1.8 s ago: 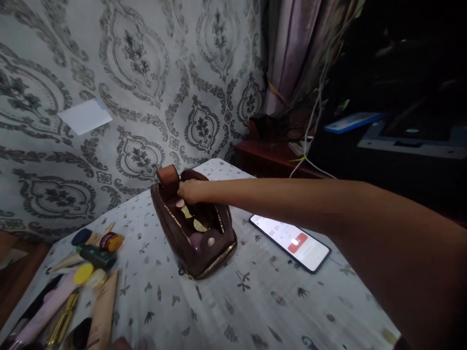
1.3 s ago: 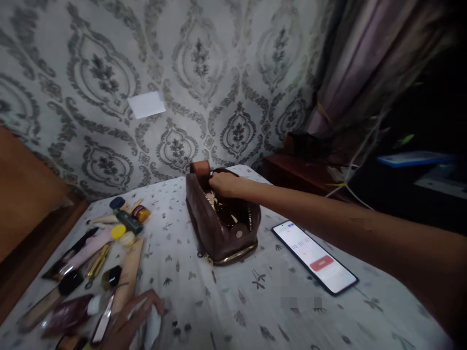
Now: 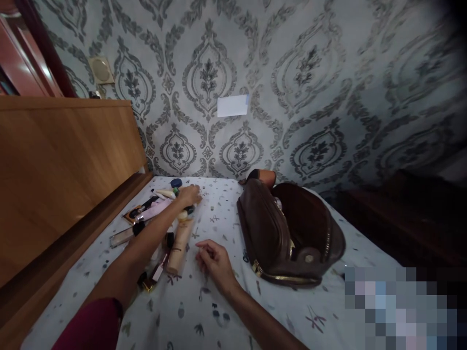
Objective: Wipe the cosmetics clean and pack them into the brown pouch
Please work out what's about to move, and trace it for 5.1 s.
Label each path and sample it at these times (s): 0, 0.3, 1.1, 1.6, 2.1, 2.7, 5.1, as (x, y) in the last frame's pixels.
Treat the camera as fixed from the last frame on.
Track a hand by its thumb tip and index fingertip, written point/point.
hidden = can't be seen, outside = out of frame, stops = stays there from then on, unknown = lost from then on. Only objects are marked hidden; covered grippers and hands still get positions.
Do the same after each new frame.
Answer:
white wipe: (193, 220) (197, 211) (191, 258) (183, 264) (178, 261) (171, 255) (209, 288)
red jar with gold lid: (203, 213) (208, 221) (206, 242) (202, 244) (180, 250) (197, 237) (200, 227)
beige jar with blue lid: (176, 184) (176, 184) (176, 184) (176, 184) (176, 184) (176, 184) (166, 181)
left hand: (205, 194)/(202, 191) (212, 214)/(209, 215) (196, 219)/(209, 228) (186, 233)/(193, 249) unknown
right hand: (198, 249)/(196, 246) (205, 238)/(216, 217) (195, 258)/(202, 237) (188, 260)/(198, 232) (167, 268)/(178, 235) (184, 244)/(193, 231) (160, 183)/(165, 179)

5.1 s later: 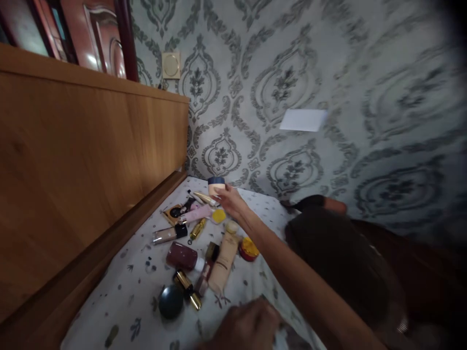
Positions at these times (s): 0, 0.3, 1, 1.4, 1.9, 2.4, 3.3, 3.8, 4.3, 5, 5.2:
white wipe: (281, 337) (269, 280) (279, 308) (296, 330) (271, 297) (283, 323) (252, 301) (254, 302) (264, 343) outside outside
beige jar with blue lid: (217, 187) (253, 251) (276, 302) (288, 321) (284, 298) (297, 307) (279, 293) (290, 312) (317, 321) outside outside
left hand: (276, 347)/(288, 333) (256, 303)/(270, 283) (273, 302)/(279, 287) (297, 329)/(301, 302) (275, 305)/(272, 276) (300, 344)/(286, 285) (278, 319)/(260, 291) (261, 288)/(248, 275) (282, 330)/(268, 302) outside/(389, 345) (374, 348)/(400, 322)
right hand: (212, 188)/(214, 184) (247, 280)/(244, 262) (270, 322)/(273, 288) (269, 331)/(271, 308) (294, 326)/(285, 287) (314, 323)/(291, 298) (300, 337)/(301, 288) (282, 328)/(289, 292) (308, 344)/(315, 292) outside outside

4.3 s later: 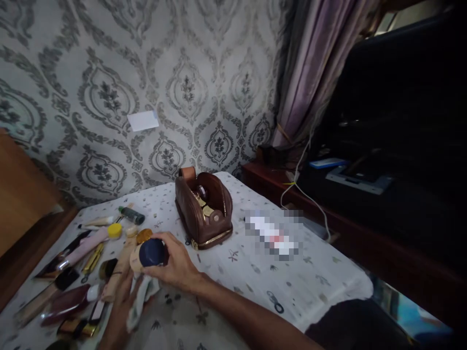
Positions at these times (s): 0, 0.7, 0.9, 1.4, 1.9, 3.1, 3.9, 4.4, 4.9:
white wipe: (142, 297) (195, 262) (204, 248) (202, 228) hidden hidden hidden hidden hidden
beige jar with blue lid: (150, 256) (229, 185) (217, 179) (218, 183) (217, 184) (191, 183) stops
left hand: (148, 278)/(150, 266) (189, 254)/(199, 234) (195, 241)/(206, 218) (194, 234)/(209, 218) (195, 247)/(220, 230) stops
right hand: (139, 275)/(148, 240) (231, 182)/(232, 179) (219, 176)/(219, 171) (215, 185)/(216, 175) (215, 185)/(214, 177) (194, 191)/(194, 184) (200, 203)/(196, 200) unknown

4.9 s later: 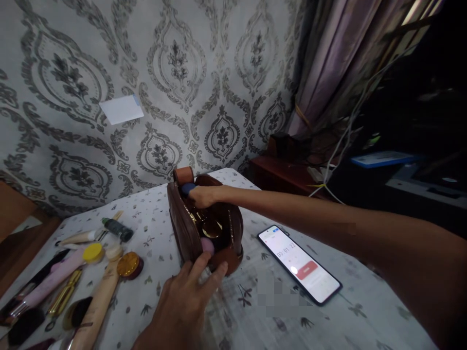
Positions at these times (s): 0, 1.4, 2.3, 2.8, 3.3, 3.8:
white wipe: hidden (98, 318) outside (31, 313) outside outside
square gold compact: outside outside (27, 295) (39, 286) (33, 299) (140, 319)
left hand: (188, 288)/(223, 263) (78, 324)/(105, 286) outside (33, 287)/(31, 285) outside/(8, 301) outside/(81, 334)
right hand: (191, 209)/(194, 206) (192, 220)/(194, 226) outside outside outside outside

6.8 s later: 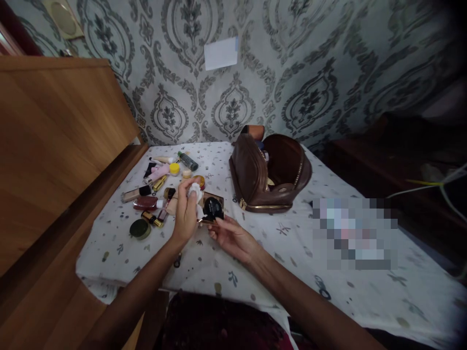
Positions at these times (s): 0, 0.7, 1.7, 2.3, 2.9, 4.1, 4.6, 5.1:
white wipe: (196, 196) (189, 212) (206, 222) (182, 194) hidden (213, 222) (209, 203) (215, 225)
square gold compact: (212, 208) (207, 217) (216, 208) (212, 210) (215, 207) (215, 207) (219, 224) (227, 216)
left hand: (195, 192)/(197, 179) (195, 192)/(208, 189) (197, 203)/(203, 193) (188, 190)/(189, 187) (204, 204)/(208, 186) (215, 211)/(215, 209) (213, 197)/(214, 195) (223, 231)/(223, 206)
right hand: (215, 218)/(213, 214) (218, 219)/(213, 219) (211, 221)/(213, 213) (212, 218)/(211, 208) (216, 214)/(211, 207) (219, 206)/(214, 206) (222, 205)/(208, 212) (230, 200)/(223, 199)

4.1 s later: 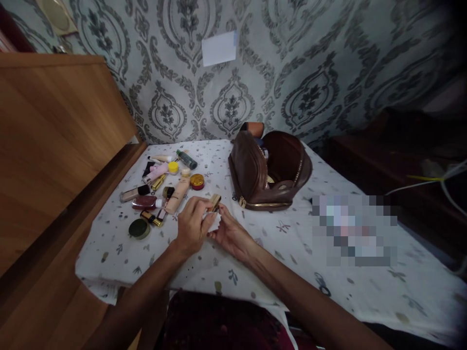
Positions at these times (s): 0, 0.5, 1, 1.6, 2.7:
white wipe: (212, 221) (208, 202) (214, 224) (203, 200) (267, 214)
square gold compact: (214, 206) (218, 223) (226, 215) (216, 209) (285, 167)
left hand: (213, 210)/(214, 207) (212, 195)/(213, 193) (222, 230)/(222, 205) (216, 202)/(219, 188) (251, 198)/(281, 192)
right hand: (217, 205)/(213, 205) (221, 203)/(207, 211) (229, 199)/(222, 197) (237, 208)/(224, 209) (297, 154)/(288, 153)

